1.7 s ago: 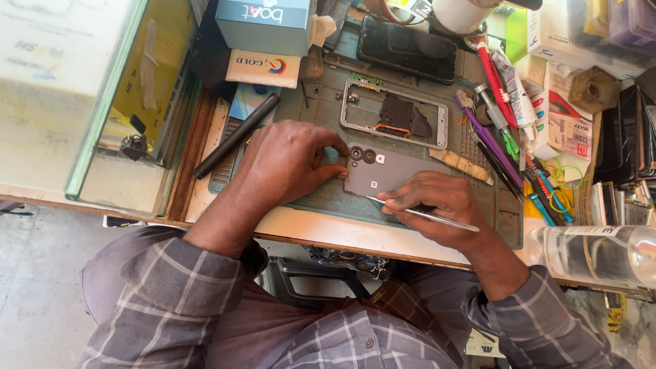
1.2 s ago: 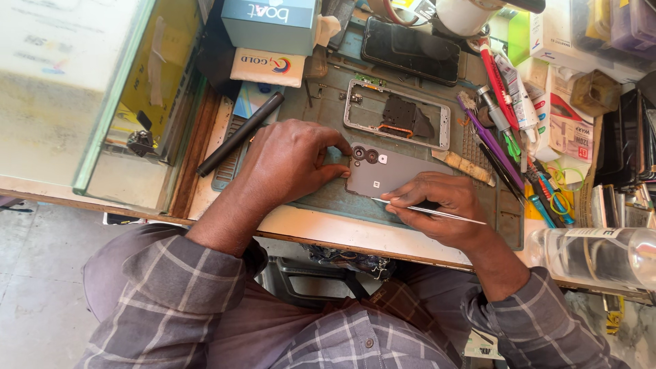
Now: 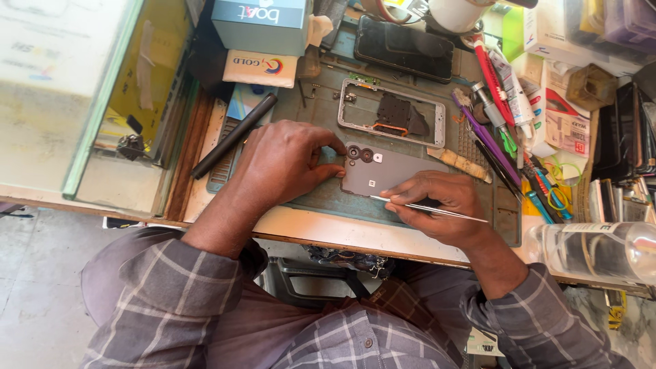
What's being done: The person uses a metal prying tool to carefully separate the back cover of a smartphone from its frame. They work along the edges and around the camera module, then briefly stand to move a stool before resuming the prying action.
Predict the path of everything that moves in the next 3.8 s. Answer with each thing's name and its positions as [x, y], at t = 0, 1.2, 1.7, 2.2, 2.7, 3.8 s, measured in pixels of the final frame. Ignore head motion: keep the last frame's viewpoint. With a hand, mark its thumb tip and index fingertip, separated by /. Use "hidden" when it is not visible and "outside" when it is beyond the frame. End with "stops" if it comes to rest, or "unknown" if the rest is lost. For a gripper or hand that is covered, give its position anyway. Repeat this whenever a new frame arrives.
metal tweezers: [429, 209] [422, 214] [424, 211] [433, 214] [450, 206] [434, 194]
left hand: [338, 174]/[339, 151] [337, 175]/[338, 151] [338, 175]/[339, 151] [362, 195]/[362, 177] [355, 197]/[349, 193] [332, 179]/[328, 162]
right hand: [388, 210]/[394, 205] [385, 212]/[392, 208] [386, 211]/[392, 205] [395, 213]/[403, 201] [407, 213]/[414, 198] [405, 193]/[408, 178]

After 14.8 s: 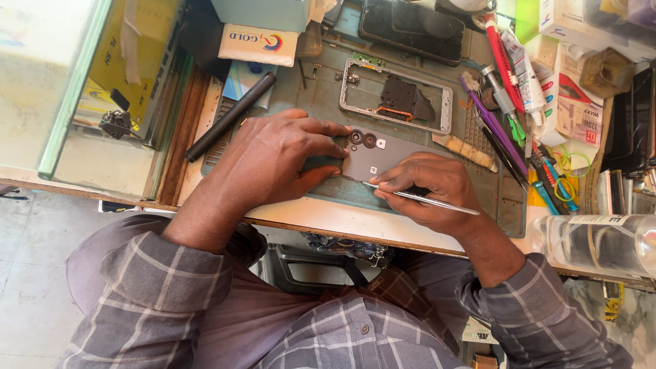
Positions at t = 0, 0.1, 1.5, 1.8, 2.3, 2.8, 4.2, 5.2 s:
metal tweezers: [421, 199] [421, 200] [423, 197] [424, 196] [422, 196] [419, 198] [428, 191] [434, 193]
left hand: [333, 170]/[338, 156] [334, 171]/[338, 155] [332, 172]/[338, 155] [333, 170]/[340, 155] [333, 171]/[339, 154] [332, 171]/[339, 155] [335, 171]/[341, 156] [350, 180]/[354, 176]
right hand: [381, 197]/[388, 192] [379, 197]/[388, 192] [380, 196]/[386, 190] [380, 196]/[387, 190] [380, 196]/[387, 191] [378, 197]/[388, 191] [382, 190]/[390, 181] [392, 185]/[396, 172]

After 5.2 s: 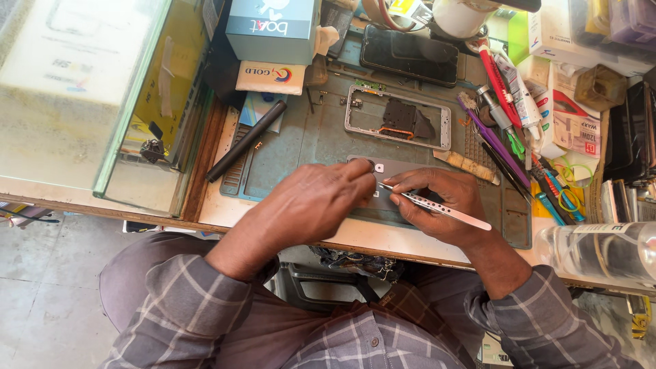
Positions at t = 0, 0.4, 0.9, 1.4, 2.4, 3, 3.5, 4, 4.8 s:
metal tweezers: [436, 207] [441, 206] [446, 215] [426, 209] [424, 206] [427, 205] [417, 220] [431, 201] [423, 207]
gray smartphone with camera lenses: [397, 184] [397, 184] [397, 184] [404, 177] [407, 175] [394, 181] [394, 181] [390, 192] [395, 193]
left hand: [355, 197]/[359, 193] [328, 175]/[309, 164] [380, 209]/[375, 198] [308, 137]/[300, 139] [332, 142]/[323, 140] [376, 279]/[376, 258] [310, 157]/[305, 150] [344, 181]/[338, 160] [348, 185]/[352, 154]
right hand: [396, 200]/[399, 188] [398, 200]/[404, 188] [405, 234]/[402, 206] [388, 206]/[386, 194] [391, 193]/[391, 186] [392, 192]/[392, 183] [393, 207]/[384, 199] [399, 200]/[390, 183] [394, 213]/[385, 197]

